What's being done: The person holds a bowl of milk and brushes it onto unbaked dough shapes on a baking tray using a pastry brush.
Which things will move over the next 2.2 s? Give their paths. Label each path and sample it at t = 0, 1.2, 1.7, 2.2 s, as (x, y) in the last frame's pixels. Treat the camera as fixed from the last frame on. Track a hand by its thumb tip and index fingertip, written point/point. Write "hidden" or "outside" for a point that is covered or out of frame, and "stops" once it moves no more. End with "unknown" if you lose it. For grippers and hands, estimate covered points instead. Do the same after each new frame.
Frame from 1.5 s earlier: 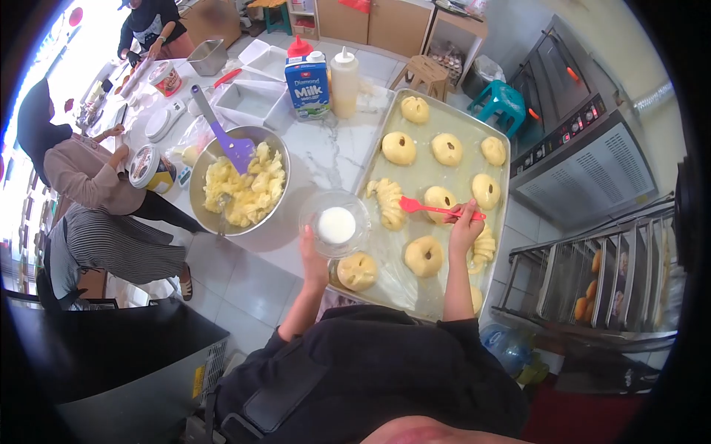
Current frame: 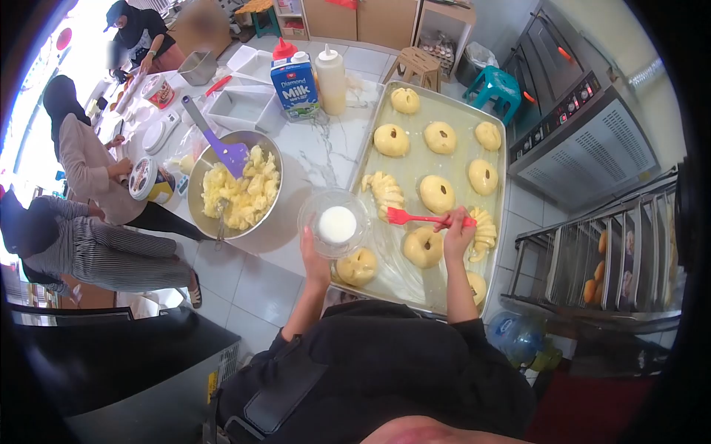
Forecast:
clear plastic bowl of milk: (334, 223) (351, 233) (344, 232) (318, 214)
red silicone pastry brush: (429, 219) (461, 217) (408, 232) (418, 154)
left hand: (305, 229)/(318, 214) (318, 235)/(331, 219) (311, 232)/(328, 220) (290, 219)/(304, 206)
right hand: (463, 209)/(450, 219) (516, 219)/(496, 227) (450, 225)/(436, 237) (443, 145)/(437, 151)

